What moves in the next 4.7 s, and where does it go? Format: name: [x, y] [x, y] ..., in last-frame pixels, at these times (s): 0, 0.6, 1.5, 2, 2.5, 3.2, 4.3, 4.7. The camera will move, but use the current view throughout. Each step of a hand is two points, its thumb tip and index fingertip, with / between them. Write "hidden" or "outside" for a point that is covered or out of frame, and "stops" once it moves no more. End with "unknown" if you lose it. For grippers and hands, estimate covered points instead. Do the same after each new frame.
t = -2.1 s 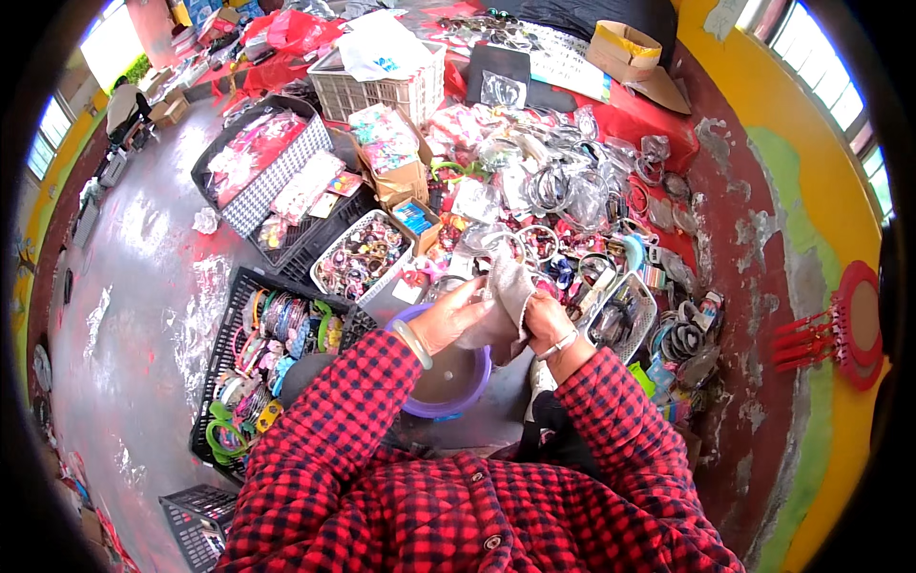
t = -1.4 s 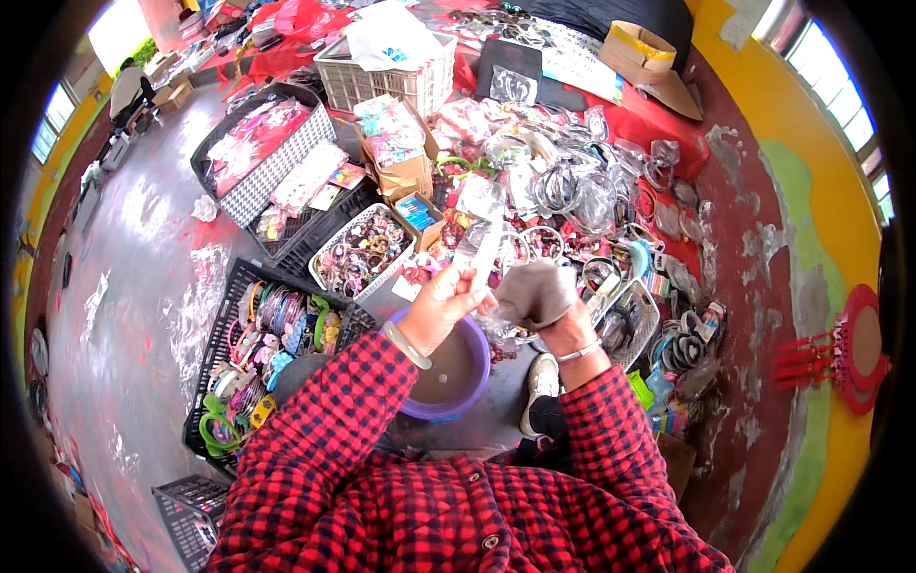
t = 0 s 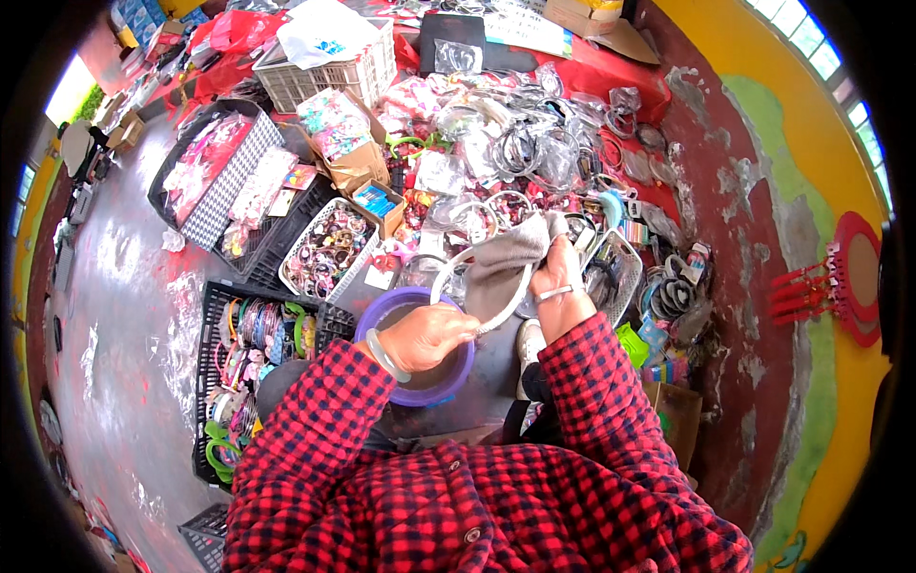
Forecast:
white headband: [479, 286] [463, 242] [458, 262] [469, 278] [433, 235] [424, 240] [427, 253] [421, 261]
gray cleaning cloth: [507, 261] [454, 275] [467, 281] [499, 269] [508, 233] [448, 275] [440, 297] [430, 301]
left hand: [468, 337]/[474, 329] [451, 298]/[467, 286] [451, 293]/[455, 294] [471, 328]/[478, 320] [439, 275]/[442, 273] [413, 242]/[434, 243] [403, 252]/[424, 264] [385, 242]/[395, 263]
right hand: [553, 210]/[534, 210] [460, 280]/[452, 266] [469, 265]/[454, 263] [519, 232]/[506, 228] [529, 210]/[500, 208] [449, 253]/[432, 245] [431, 299]/[418, 288] [431, 320]/[408, 300]

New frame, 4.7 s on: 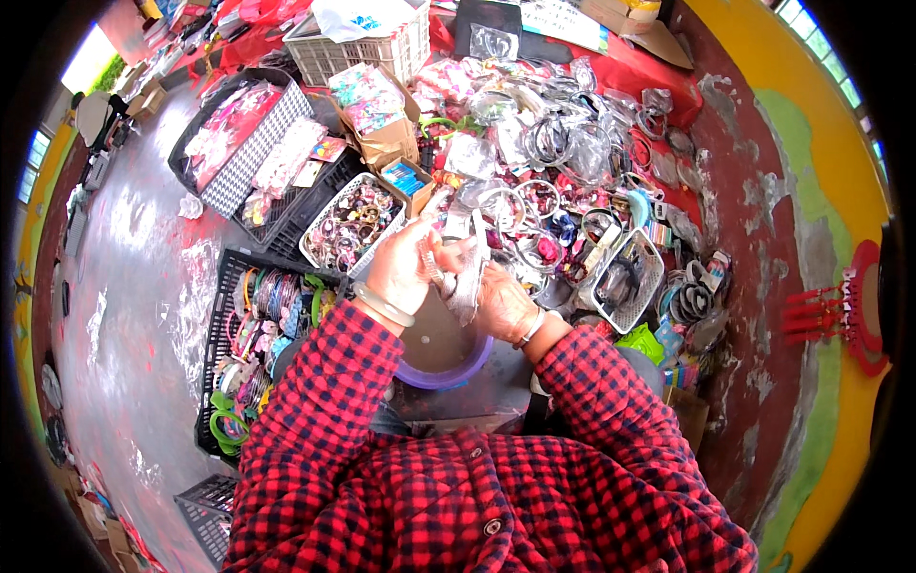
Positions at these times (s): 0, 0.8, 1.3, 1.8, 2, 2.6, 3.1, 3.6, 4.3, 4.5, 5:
white headband: [458, 241] [446, 231] [434, 240] [457, 234] [433, 219] [426, 201] [500, 223] [511, 233] [508, 235] [508, 228] [516, 235]
gray cleaning cloth: [462, 282] [460, 285] [464, 288] [460, 294] [460, 278] [518, 245] [498, 251] [513, 251] [511, 253] [520, 239] [520, 270]
left hand: [423, 218]/[432, 240] [419, 213]/[439, 232] [395, 199]/[415, 222] [416, 203]/[433, 219] [381, 189]/[399, 198] [445, 230]/[459, 223] [487, 271]/[497, 274] [490, 282]/[490, 286] [486, 290]/[490, 285] [488, 288]/[494, 289] [492, 289]/[499, 288]
right hand: [462, 302]/[440, 279] [462, 307]/[445, 280] [469, 310]/[454, 294] [465, 309]/[462, 300] [468, 299]/[465, 291] [534, 241]/[517, 210] [504, 257]/[494, 248] [524, 235]/[511, 227] [530, 234]/[519, 217] [519, 257]/[510, 232] [549, 220]/[520, 210]

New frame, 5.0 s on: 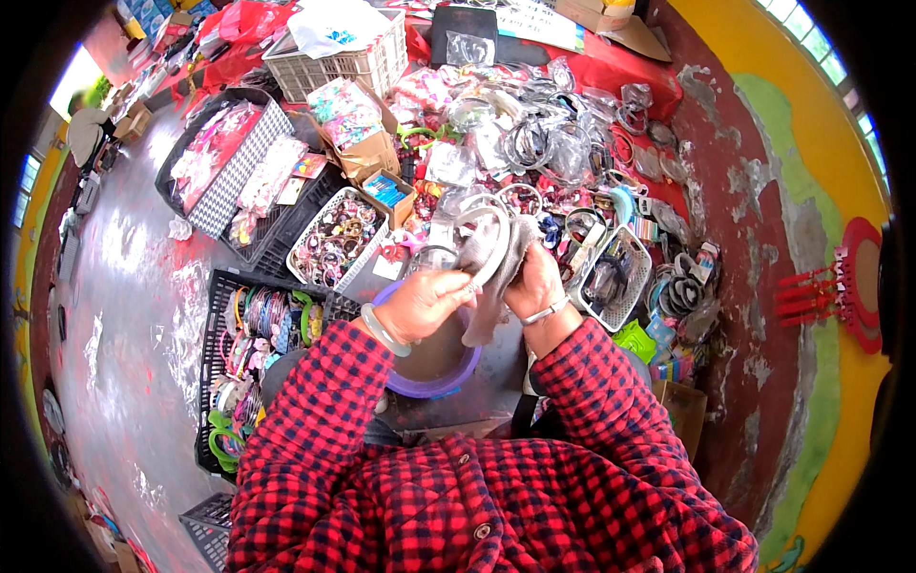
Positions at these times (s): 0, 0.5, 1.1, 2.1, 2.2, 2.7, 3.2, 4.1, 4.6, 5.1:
white headband: [490, 241] [473, 233] [470, 226] [468, 250] [475, 255] [490, 258] [469, 239] [471, 299] [457, 304] [472, 303]
gray cleaning cloth: [497, 275] [485, 275] [502, 275] [490, 268] [499, 269] [519, 264] [507, 275] [504, 292] [477, 296] [506, 285]
left hand: [468, 296]/[476, 295] [454, 286]/[464, 282] [467, 298]/[480, 287] [465, 311]/[473, 305] [466, 316]/[475, 309] [463, 327]/[480, 319] [460, 283]/[472, 282] [444, 306]/[447, 316] [463, 321]/[463, 315] [451, 310]/[447, 320]
right hand: [523, 224]/[493, 216] [480, 269]/[470, 252] [484, 281]/[467, 265] [516, 234]/[501, 221] [527, 233]/[512, 227] [543, 215]/[527, 217] [531, 216]/[511, 216] [510, 293]/[492, 264] [475, 314]/[457, 299] [503, 299]/[485, 281]

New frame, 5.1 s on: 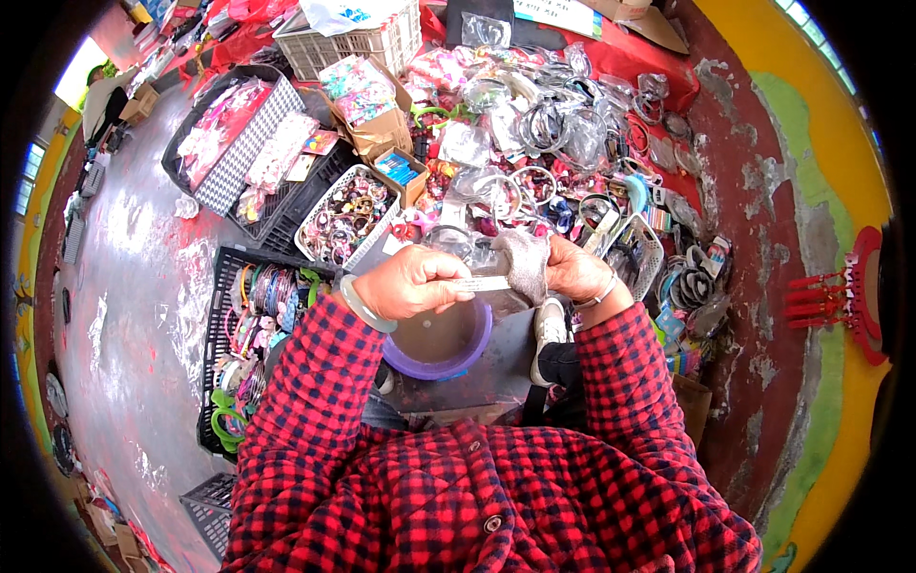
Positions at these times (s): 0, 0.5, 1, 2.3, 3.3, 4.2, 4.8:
white headband: [487, 284] [475, 285] [479, 288] [459, 230] [447, 195] [452, 240] [460, 225]
gray cleaning cloth: [522, 266] [495, 270] [515, 272] [504, 252] [487, 235] [478, 266] [593, 175]
left hand: [466, 290]/[461, 301] [473, 292]/[475, 297] [455, 298]/[461, 302] [431, 218]/[458, 210] [450, 234]/[471, 253] [411, 223]/[410, 258] [449, 267]/[460, 263]
right hand: [519, 281]/[500, 262] [498, 285]/[480, 279] [516, 288]/[499, 272] [508, 246]/[497, 234] [474, 266]/[453, 242] [493, 282]/[481, 267] [616, 183]/[611, 158]

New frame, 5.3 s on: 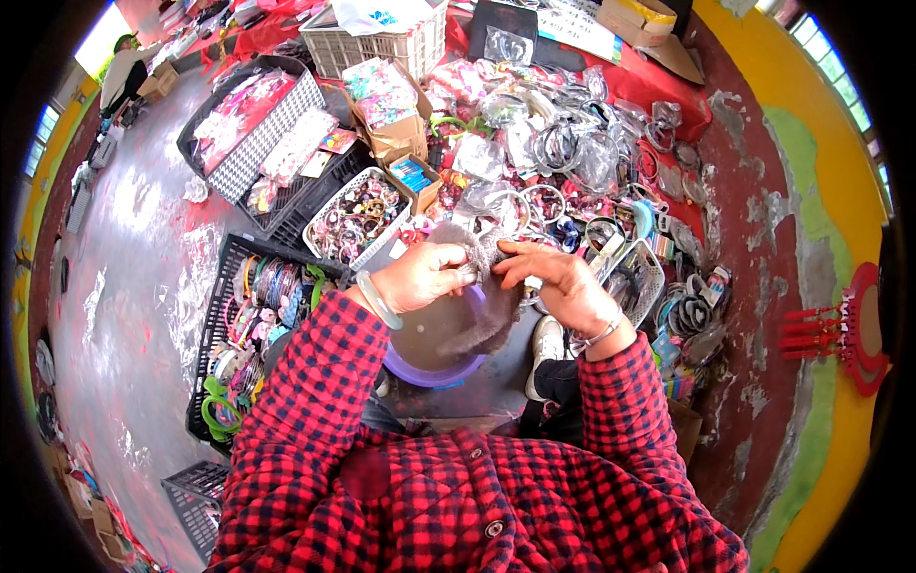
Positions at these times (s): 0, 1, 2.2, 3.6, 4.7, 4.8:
white headband: [479, 246] [391, 274] [221, 413] stops
gray cleaning cloth: [479, 294] [538, 319] [516, 354] stops
left hand: [469, 277]/[471, 283] [370, 312]/[382, 308] [221, 419]/[219, 409] [218, 416]/[207, 407] [227, 393]/[234, 398] [224, 390]/[233, 395]
right hand: [545, 291]/[510, 281] [557, 255]/[567, 260] [512, 316]/[533, 323] [504, 319]/[527, 325] [510, 324]/[526, 329] [511, 324]/[526, 330]

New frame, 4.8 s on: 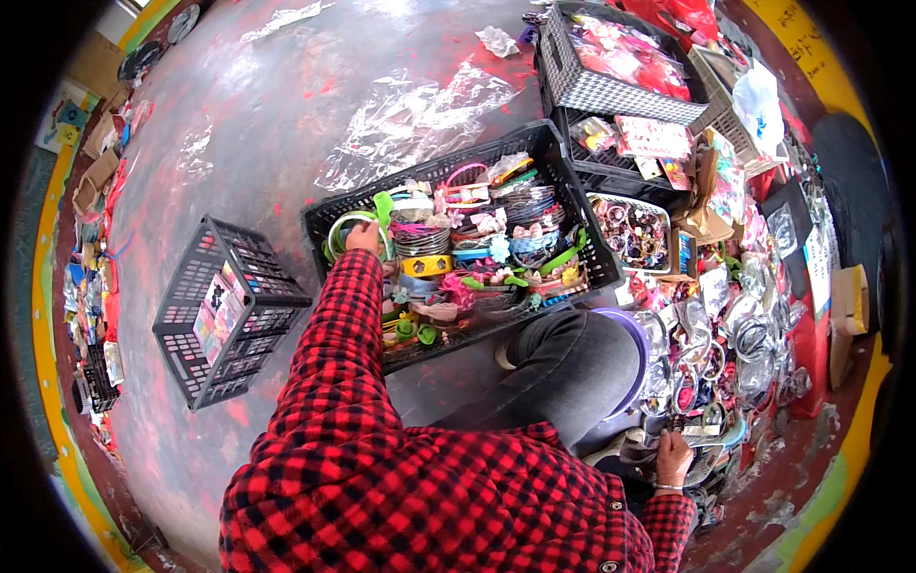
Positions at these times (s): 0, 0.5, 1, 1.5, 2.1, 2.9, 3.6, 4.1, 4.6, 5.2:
gray cleaning cloth: [641, 447] [640, 446] [637, 449] [638, 445] [655, 441] [679, 461] [700, 482] [718, 476] hidden hidden
pale green and black headband: hidden hidden hidden hidden hidden [728, 430] [728, 430] [728, 430] [711, 417] [743, 408]
left hand: [375, 217]/[373, 227] [355, 206]/[356, 213] [367, 207]/[370, 211] [340, 235]/[340, 235] [354, 234]/[352, 227] [661, 471]/[671, 455] [673, 459]/[691, 456] unknown
right hand: [665, 433]/[664, 444] [663, 432]/[662, 443] [659, 434]/[660, 443] [662, 431]/[661, 442] [680, 451]/[684, 438] [680, 477]/[693, 463] [713, 496]/[726, 486] [740, 464]/[738, 461] [685, 422]/[685, 421] [726, 427]/[731, 415]

